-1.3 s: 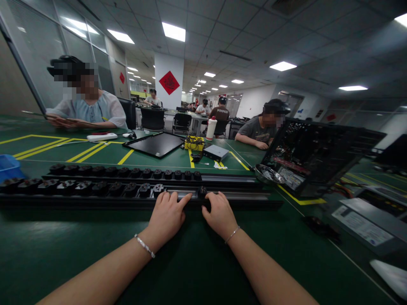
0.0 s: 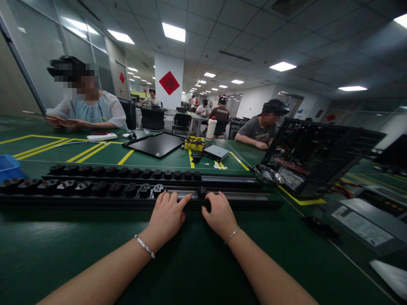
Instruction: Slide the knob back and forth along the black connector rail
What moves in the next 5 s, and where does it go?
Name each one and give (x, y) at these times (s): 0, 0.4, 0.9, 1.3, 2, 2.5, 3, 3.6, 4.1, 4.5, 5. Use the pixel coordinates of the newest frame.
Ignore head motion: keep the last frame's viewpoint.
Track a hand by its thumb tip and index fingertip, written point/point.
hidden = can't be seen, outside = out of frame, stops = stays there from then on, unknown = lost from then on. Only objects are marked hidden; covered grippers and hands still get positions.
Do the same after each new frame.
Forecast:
right hand: (205, 206)/(204, 202) (205, 206)/(204, 202) (206, 206)/(205, 202) (205, 206)/(205, 202) (205, 206)/(205, 202) (205, 206)/(205, 202) (205, 206)/(205, 202) (205, 210)/(199, 195) stops

